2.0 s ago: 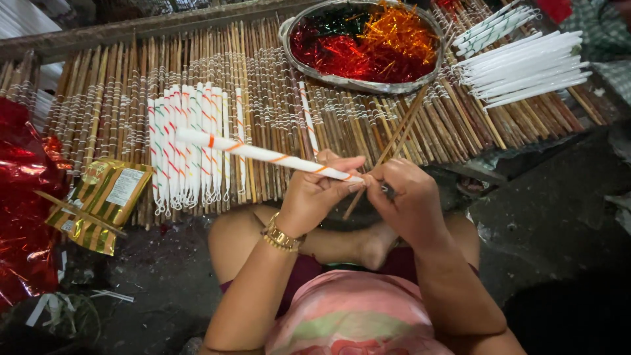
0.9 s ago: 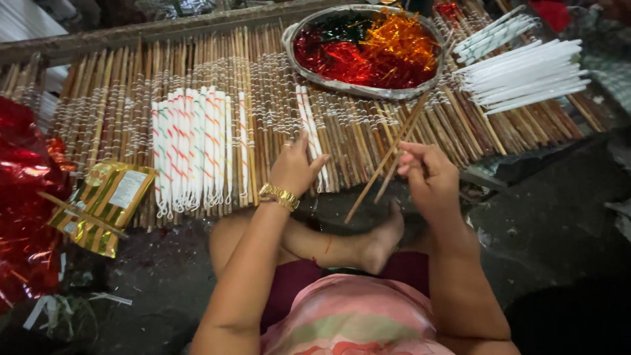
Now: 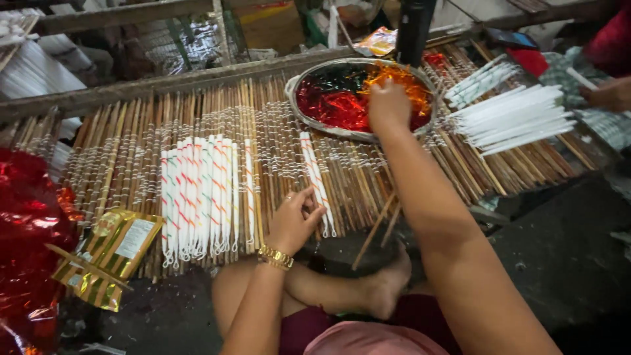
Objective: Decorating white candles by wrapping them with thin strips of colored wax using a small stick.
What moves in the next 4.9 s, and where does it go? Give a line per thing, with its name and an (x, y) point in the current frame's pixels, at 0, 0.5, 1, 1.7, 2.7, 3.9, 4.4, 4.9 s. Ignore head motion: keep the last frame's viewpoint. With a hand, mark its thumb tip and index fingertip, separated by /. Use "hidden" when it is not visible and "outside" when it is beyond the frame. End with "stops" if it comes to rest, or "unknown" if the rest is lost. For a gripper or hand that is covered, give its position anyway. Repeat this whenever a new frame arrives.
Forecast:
thin red foil strip: hidden hidden hidden (364, 187) (355, 176) (352, 166) (374, 162) (368, 170)
left hand: (323, 210)/(312, 190) (320, 212)/(311, 191) (321, 212)/(312, 191) (367, 193)/(360, 163) (350, 181)/(353, 175) (341, 170)/(343, 162) (312, 174)/(318, 170) (288, 167)/(295, 161)
right hand: (370, 101)/(372, 93) (402, 123)/(404, 121) (410, 101)/(411, 102) (370, 189)/(368, 186) (367, 180)/(363, 161) (374, 172)/(373, 176) (432, 153)/(434, 158) (474, 140)/(471, 142)

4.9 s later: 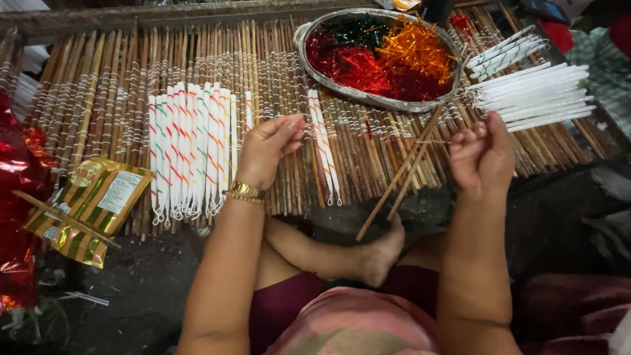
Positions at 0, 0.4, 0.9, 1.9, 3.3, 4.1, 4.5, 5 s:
thin red foil strip: (380, 137) (369, 129) (375, 148) hidden hidden hidden (524, 110) (541, 153)
left hand: (294, 125)/(302, 120) (337, 138)/(344, 133) (334, 160)/(339, 158) (352, 177)/(348, 178) (353, 180)/(347, 178) (313, 188)/(312, 187) (337, 205)/(341, 200) (474, 140)/(469, 133)
right hand: (495, 117)/(492, 119) (417, 131)/(421, 111) (452, 124)/(448, 137) (358, 161)/(344, 164) (361, 172)/(343, 167) (526, 115)/(531, 118) (526, 113)/(531, 116) (581, 172)/(578, 178)

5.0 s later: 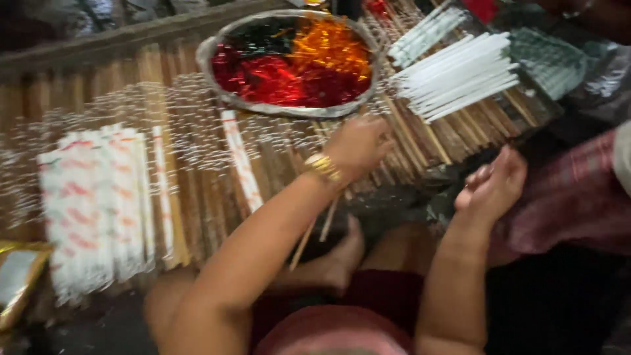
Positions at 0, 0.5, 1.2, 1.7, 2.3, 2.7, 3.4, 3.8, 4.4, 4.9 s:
thin red foil strip: (471, 137) (495, 189) (469, 176) (396, 189) (306, 223) (282, 250) (288, 247) (290, 248) (290, 252) (285, 243)
bunch of plain white candles: hidden (472, 84) (339, 85) (203, 163) (189, 186) stops
white taper candle: hidden hidden hidden hidden (164, 161) (253, 234) (273, 292) (281, 285) (281, 297) (271, 299)
left hand: (392, 143)/(388, 135) (449, 112)/(442, 97) (300, 152)/(302, 128) (214, 200)/(187, 183) (176, 230)/(181, 218) (237, 241)/(255, 237) (278, 270)/(275, 239) (280, 271)/(279, 247) (273, 272)/(279, 256) (277, 259)/(286, 229)
right hand: (508, 153)/(507, 159) (500, 196)/(498, 191) (475, 182)/(473, 183) (401, 191)/(402, 194) (314, 222)/(311, 223) (294, 251)/(288, 250) (293, 247)/(294, 242) (297, 250)/(297, 246) (299, 257)/(300, 254) (302, 247)/(297, 247)

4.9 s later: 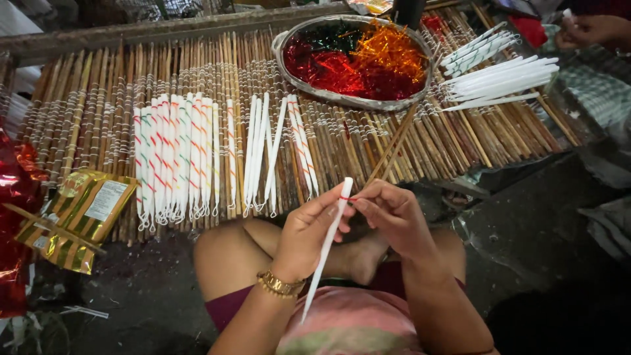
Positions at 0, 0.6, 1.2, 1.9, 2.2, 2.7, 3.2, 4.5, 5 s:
thin red foil strip: (345, 199) (348, 196) (259, 183) (308, 158) (313, 162) (292, 139) (257, 145) (230, 163) (234, 166)
white taper candle: (326, 247) (326, 248) (282, 217) (316, 178) (311, 154) (290, 136) (265, 152) (243, 169) (246, 172)
left hand: (336, 212)/(344, 190) (340, 212)/(346, 189) (248, 173)/(262, 166) (306, 174)/(306, 154) (311, 179)/(315, 162) (331, 197)/(326, 166) (333, 205)/(315, 167) (332, 211)/(288, 167) (334, 213)/(289, 163)
right hand: (360, 204)/(355, 204) (359, 199)/(355, 203) (306, 214)/(301, 218) (330, 201)/(327, 206) (335, 207)/(333, 209) (348, 202)/(348, 203) (350, 200)/(348, 201) (348, 215)/(350, 207) (350, 216)/(353, 208)

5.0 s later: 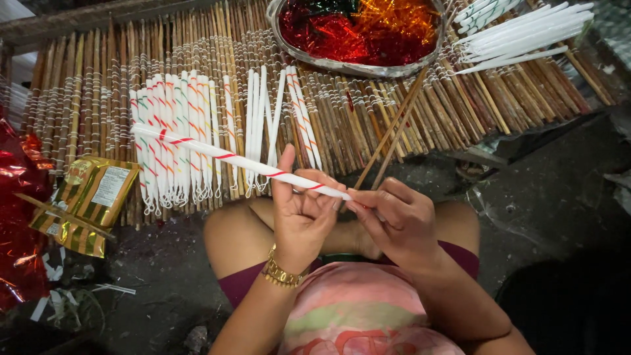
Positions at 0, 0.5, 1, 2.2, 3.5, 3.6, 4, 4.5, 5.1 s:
thin red foil strip: (227, 156) (233, 152) (249, 212) (324, 125) stops
white taper candle: (240, 162) (248, 158) (245, 213) (324, 125) stops
white taper candle: (277, 119) (277, 119) (277, 119) (276, 114) (334, 204) (336, 213) (338, 210) (340, 217) (346, 237)
left hand: (337, 200)/(287, 149) (335, 198)/(290, 149) (343, 204)/(342, 190) (272, 127)/(271, 114) (367, 212)/(361, 182) (366, 215)/(367, 192) (360, 211)/(367, 215) (369, 219)/(375, 209) (381, 239)/(381, 208)
right hand: (353, 203)/(355, 195) (354, 203)/(356, 195) (353, 197)/(360, 195) (397, 180)/(377, 158) (377, 202)/(367, 142) (369, 211)/(358, 144) (372, 204)/(358, 164) (382, 202)/(376, 154) (401, 215)/(384, 178)

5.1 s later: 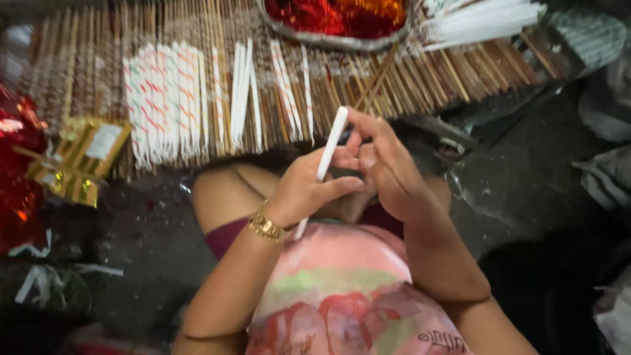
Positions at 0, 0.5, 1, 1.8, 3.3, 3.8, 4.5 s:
white taper candle: (320, 173) (306, 187) (307, 165) (324, 193) (319, 206) (316, 211) (298, 177)
thin red foil strip: hidden hidden hidden (362, 162) (339, 159) (338, 161) (287, 145)
left hand: (353, 178)/(353, 153) (338, 190)/(346, 188) (300, 166)/(307, 144) (328, 175)/(330, 152) (329, 172)/(338, 147) (337, 181)/(344, 160) (268, 120)/(270, 93)
right hand: (368, 151)/(352, 119) (352, 187)/(337, 170) (355, 180)/(359, 173) (342, 165)/(346, 159) (352, 168)/(353, 167) (348, 166)/(348, 168) (311, 183)/(307, 187)

